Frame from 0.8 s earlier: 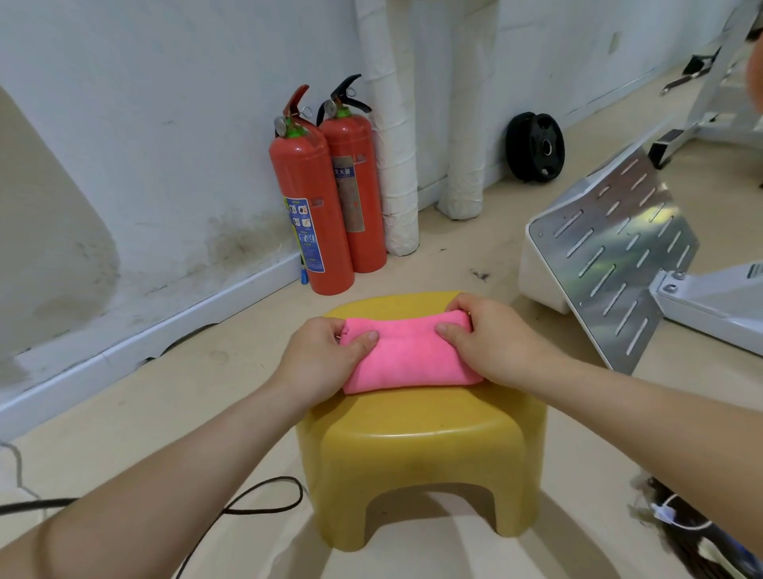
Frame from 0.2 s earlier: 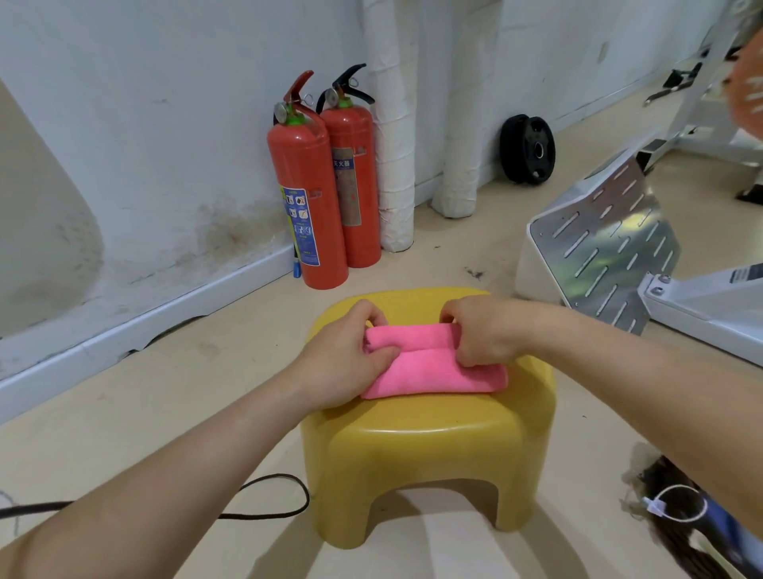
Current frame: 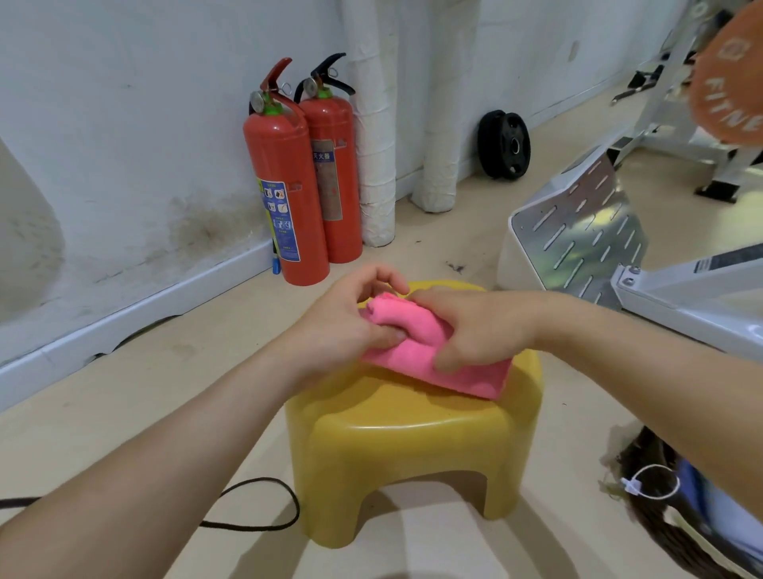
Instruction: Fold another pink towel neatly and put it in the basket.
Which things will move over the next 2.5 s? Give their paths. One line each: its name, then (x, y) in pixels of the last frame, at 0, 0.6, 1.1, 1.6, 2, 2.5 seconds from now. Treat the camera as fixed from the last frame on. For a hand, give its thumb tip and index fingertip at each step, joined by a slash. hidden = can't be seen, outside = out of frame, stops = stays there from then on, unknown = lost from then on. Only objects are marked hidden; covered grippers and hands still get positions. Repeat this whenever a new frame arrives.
bright pink towel: (433, 349) (701, 419) outside outside outside outside
left hand: (402, 342)/(410, 295) (674, 281)/(657, 316) outside outside outside outside
right hand: (429, 366)/(404, 321) (669, 329)/(634, 357) outside outside outside outside

